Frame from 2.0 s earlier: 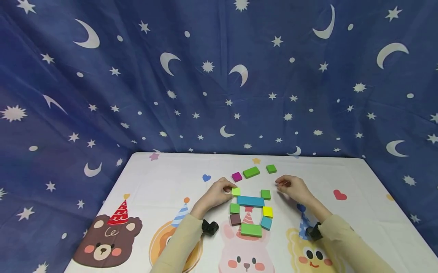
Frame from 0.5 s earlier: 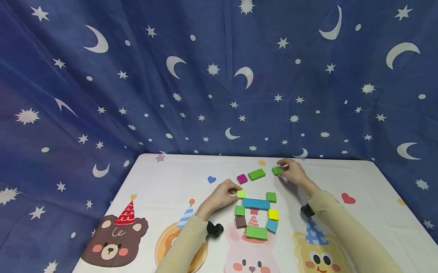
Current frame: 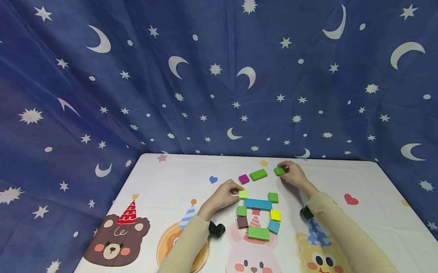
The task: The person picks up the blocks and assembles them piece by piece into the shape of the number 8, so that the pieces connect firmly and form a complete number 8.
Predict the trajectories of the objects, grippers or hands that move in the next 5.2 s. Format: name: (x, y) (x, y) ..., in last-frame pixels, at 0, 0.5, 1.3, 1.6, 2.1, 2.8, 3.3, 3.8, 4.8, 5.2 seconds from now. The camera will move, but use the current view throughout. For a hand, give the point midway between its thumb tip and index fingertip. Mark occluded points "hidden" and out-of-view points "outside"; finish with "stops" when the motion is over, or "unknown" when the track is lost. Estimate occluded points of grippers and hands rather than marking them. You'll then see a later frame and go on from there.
small green square block: (279, 171) (279, 171) (279, 172) (279, 174) (275, 178) (273, 182) (272, 185) stops
right hand: (279, 170) (279, 171) (279, 172) (279, 173) (276, 177) (273, 181) (272, 184) stops

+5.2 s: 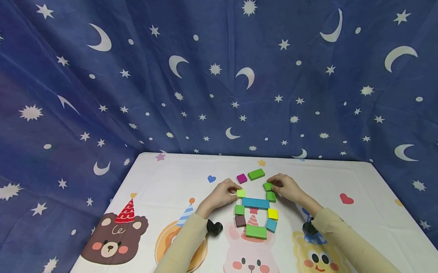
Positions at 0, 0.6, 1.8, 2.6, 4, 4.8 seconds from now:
left hand: (238, 193) (238, 193) (240, 188) (237, 178) stops

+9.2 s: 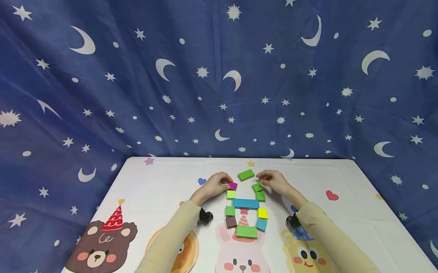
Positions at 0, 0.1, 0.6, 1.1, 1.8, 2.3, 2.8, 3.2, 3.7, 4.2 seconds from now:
right hand: (258, 179) (257, 177) (251, 174) (246, 173) (244, 175) (244, 175) (244, 177) (244, 179) stops

